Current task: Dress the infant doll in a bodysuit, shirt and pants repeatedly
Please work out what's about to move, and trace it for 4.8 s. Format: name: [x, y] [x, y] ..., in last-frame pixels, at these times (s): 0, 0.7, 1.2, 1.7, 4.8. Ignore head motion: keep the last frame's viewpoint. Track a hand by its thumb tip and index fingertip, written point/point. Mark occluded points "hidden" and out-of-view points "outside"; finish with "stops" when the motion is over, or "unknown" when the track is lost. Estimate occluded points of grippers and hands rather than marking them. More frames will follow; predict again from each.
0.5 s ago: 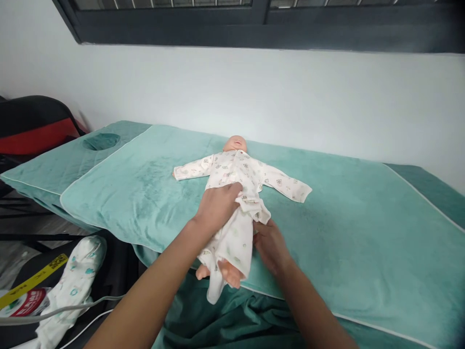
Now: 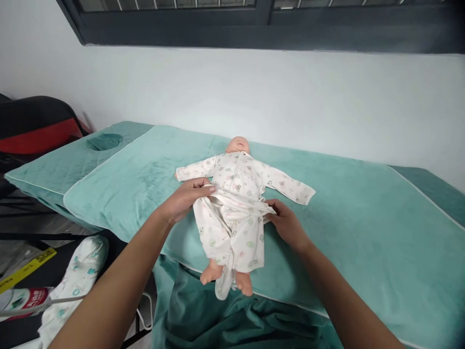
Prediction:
white patterned baby pants: [231, 231] [232, 232] [218, 242] [215, 246] [243, 223]
left hand: [216, 187]/[208, 195] [229, 193]/[230, 197] [223, 185]/[222, 192] [221, 187]/[220, 197] [191, 189]/[196, 181]
right hand: [266, 214]/[262, 208] [237, 184]/[244, 186] [228, 200]/[218, 198] [227, 222]/[213, 211] [258, 186]/[256, 195]

